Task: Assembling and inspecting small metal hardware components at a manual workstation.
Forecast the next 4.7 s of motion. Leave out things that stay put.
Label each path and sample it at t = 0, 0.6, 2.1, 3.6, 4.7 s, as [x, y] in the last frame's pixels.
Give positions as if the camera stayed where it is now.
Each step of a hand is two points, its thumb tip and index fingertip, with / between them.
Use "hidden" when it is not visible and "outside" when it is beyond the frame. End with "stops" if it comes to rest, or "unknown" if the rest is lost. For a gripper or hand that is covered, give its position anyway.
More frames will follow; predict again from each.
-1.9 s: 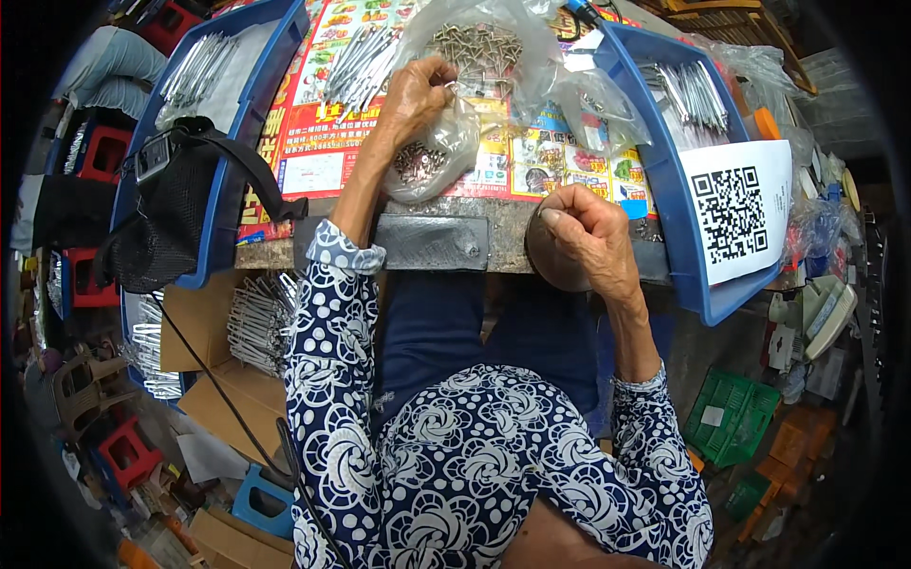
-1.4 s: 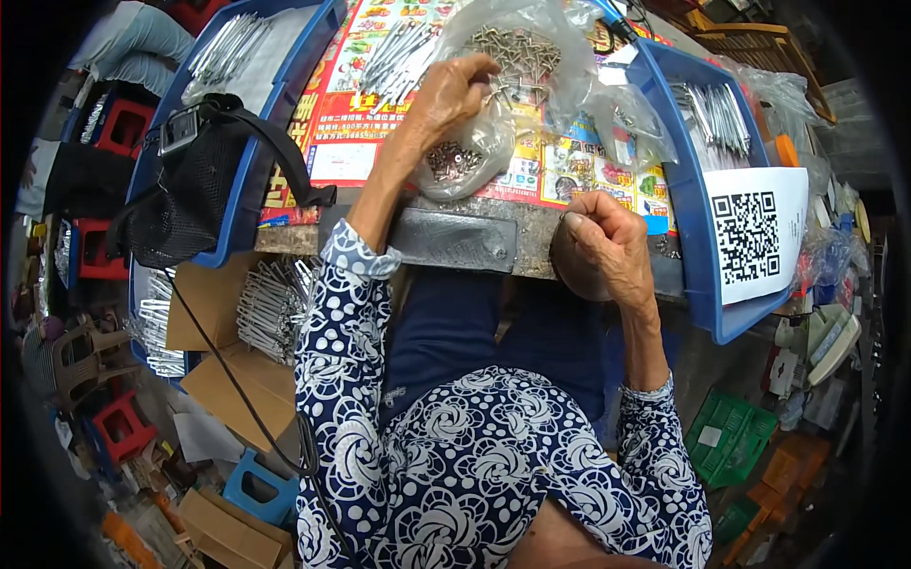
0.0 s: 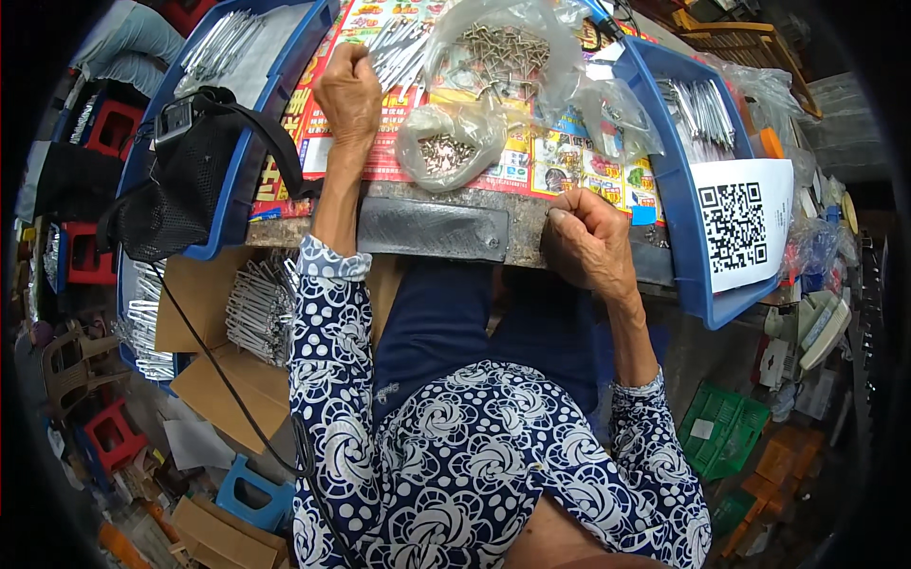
long flat silver metal strip: hidden [381, 147] [480, 248] [496, 236] [419, 119]
left hand: [362, 58]/[366, 53] [345, 148]/[314, 119] [475, 228]/[494, 199] [487, 224]/[502, 200] [421, 125]/[418, 121]
right hand: [556, 215]/[556, 218] [561, 208]/[558, 209] [501, 227]/[495, 228] [515, 218]/[507, 221] [580, 183]/[573, 186]

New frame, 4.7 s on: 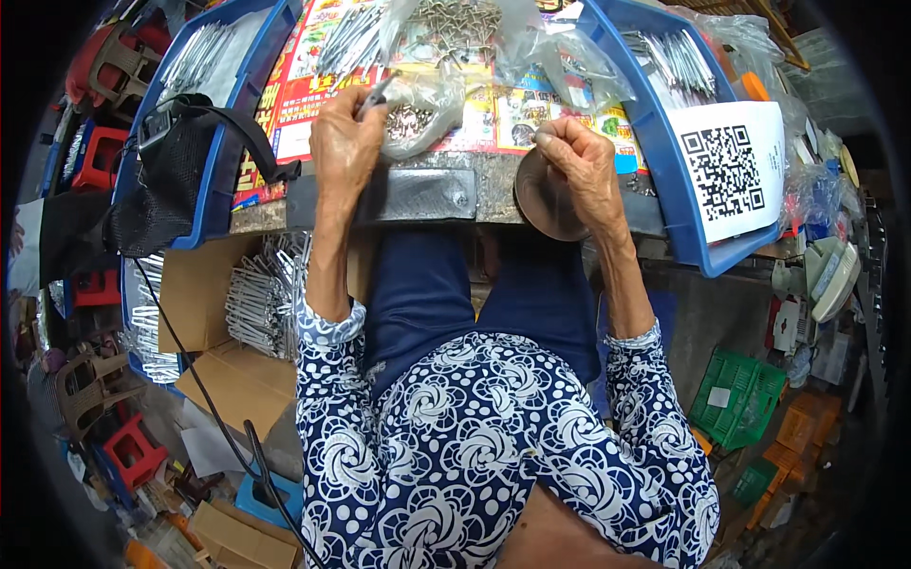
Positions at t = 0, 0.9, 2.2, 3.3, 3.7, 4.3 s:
long flat silver metal strip: [376, 97] hidden hidden hidden hidden [397, 141]
left hand: [378, 102]/[377, 100] [399, 107]/[403, 103] [405, 117]/[399, 104] [400, 119]/[389, 111] [402, 114]/[393, 106] [421, 144]/[422, 130]
right hand: [542, 135]/[537, 140] [533, 143]/[530, 146] [530, 145]/[525, 149] [520, 138]/[517, 141] [480, 126]/[478, 131] [439, 141]/[436, 149]

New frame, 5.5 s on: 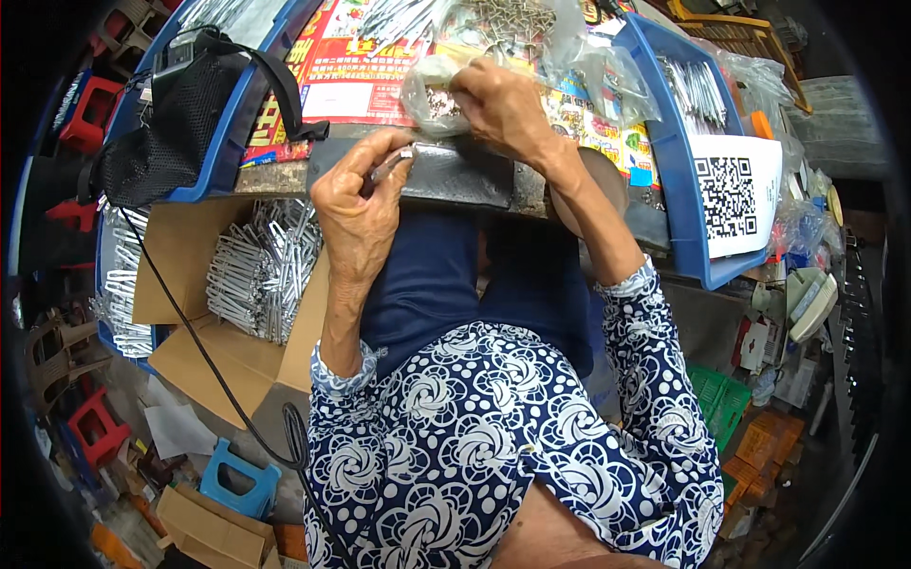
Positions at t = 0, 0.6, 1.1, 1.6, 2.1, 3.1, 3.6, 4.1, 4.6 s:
long flat silver metal strip: [390, 165] [383, 175] [386, 172] [385, 172] [379, 152] [425, 102] [430, 107] [424, 119] [430, 130]
left hand: [408, 160]/[404, 138] [404, 168]/[397, 153] [410, 165]/[400, 154] [411, 167]/[402, 154] [412, 149]/[408, 141] [461, 102]/[463, 101] [467, 112]/[473, 109] [463, 122]/[462, 114] [464, 126]/[462, 119]
right hand: [463, 93]/[458, 86] [445, 102]/[450, 98] [444, 101]/[447, 98] [441, 104]/[448, 100] [450, 94]/[458, 85] [485, 116]/[474, 113] [498, 116]/[489, 120] [495, 117]/[482, 110] [494, 124]/[481, 116]

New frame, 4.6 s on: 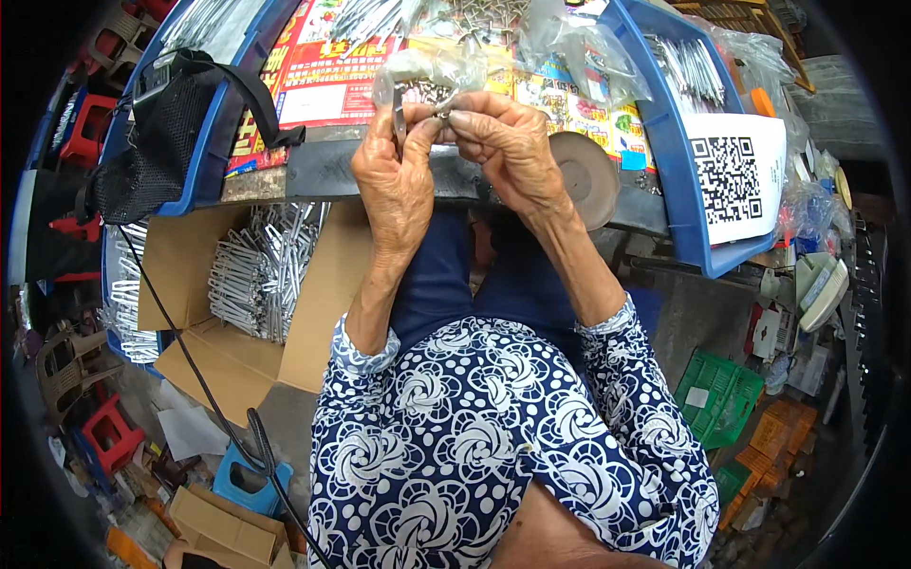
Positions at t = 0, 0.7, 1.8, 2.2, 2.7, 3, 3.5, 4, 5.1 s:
long flat silver metal strip: [400, 128] [406, 136] [428, 133] [442, 168] [444, 170] [447, 168] [453, 157] [455, 157] [469, 142]
tiny metal fitting: [440, 112] [447, 130] [467, 132] [473, 134] [467, 138] [466, 141] [460, 143] hidden hidden
left hand: [434, 121]/[432, 114] [436, 132]/[436, 125] [461, 142]/[461, 127] [445, 150]/[467, 129] [436, 146]/[464, 128] [441, 146]/[462, 130] [460, 153]/[464, 133] [454, 151]/[461, 124] [465, 150]/[467, 133]
right hand: [465, 116]/[452, 109] [465, 131]/[453, 125] [483, 127]/[475, 130] [489, 129]/[481, 131] [482, 136]/[474, 137] [480, 137]/[473, 137] [475, 142]/[469, 145] [481, 138]/[472, 142] [493, 141]/[479, 146]

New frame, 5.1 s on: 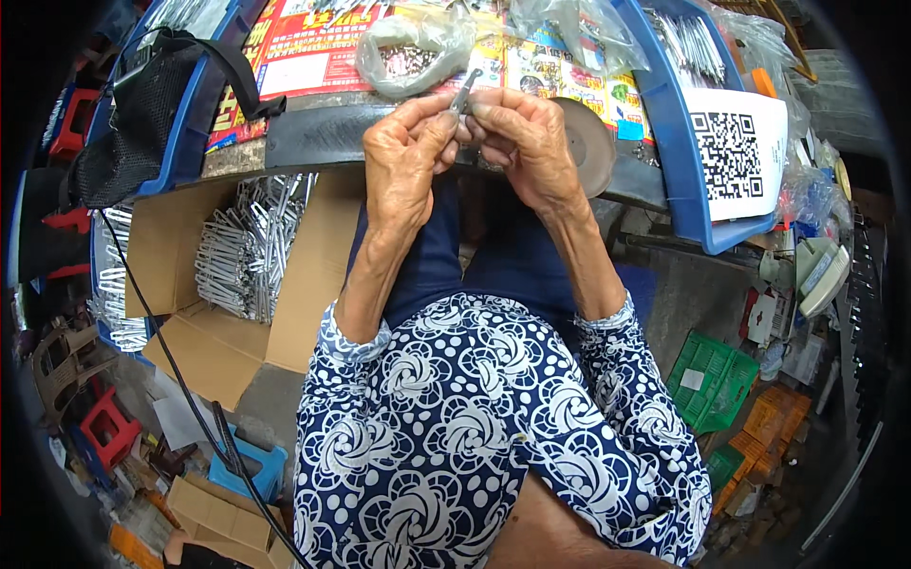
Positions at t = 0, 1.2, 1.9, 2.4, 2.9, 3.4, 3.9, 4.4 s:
long flat silver metal strip: [458, 108] [459, 117] [440, 108] [425, 117] [413, 108] [406, 120] [419, 117] [425, 103]
small metal screw pin: hidden hidden hidden hidden hidden [474, 16] [441, 103] [447, 108]
left hand: [454, 117]/[457, 100] [452, 121]/[460, 108] [436, 116]/[440, 104] [426, 114]/[430, 104] [415, 111]/[422, 106] [401, 110]/[411, 109] [413, 105]/[421, 111] [425, 109]/[432, 95]
right hand: [484, 106]/[468, 112] [475, 89]/[481, 121] outside [467, 3]/outside outside [482, 19]/[481, 22] [459, 119]/[447, 112] [471, 127]/[457, 125]

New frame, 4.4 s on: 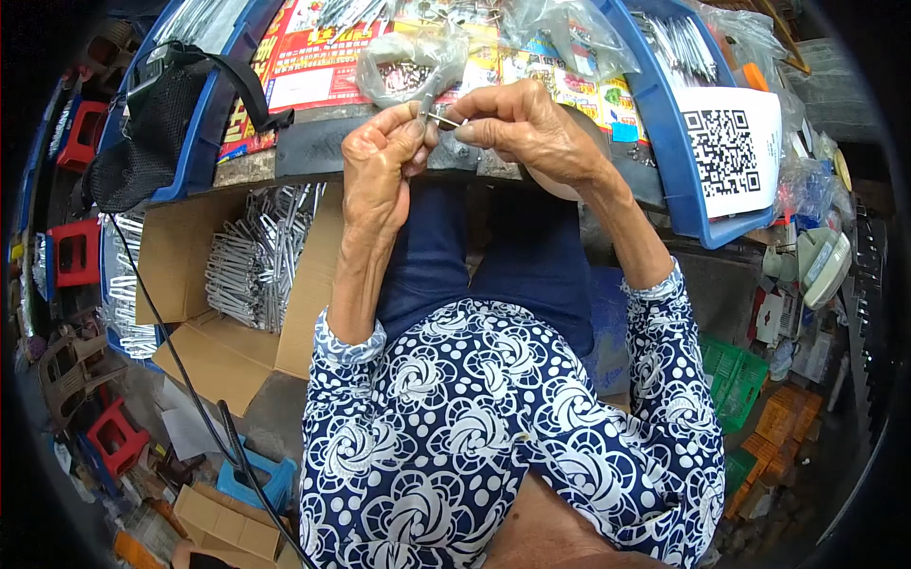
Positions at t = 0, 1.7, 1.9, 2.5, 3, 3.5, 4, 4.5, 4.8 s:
long flat silver metal strip: [424, 117] [447, 131] [447, 131] [455, 128] [438, 135] [437, 132] [439, 122] stops
left hand: [424, 122]/[430, 108] [434, 143]/[435, 132] [433, 143]/[434, 131] [441, 139]/[443, 132] [433, 120]/[446, 109] stops
right hand: [467, 136]/[454, 136] [476, 151]/[463, 133] [473, 152]/[463, 134] [469, 153]/[462, 132] [471, 129]/[454, 113] [464, 131]/[457, 127] [460, 138]/[466, 137] [457, 135]/[462, 132] [457, 138]/[460, 132]

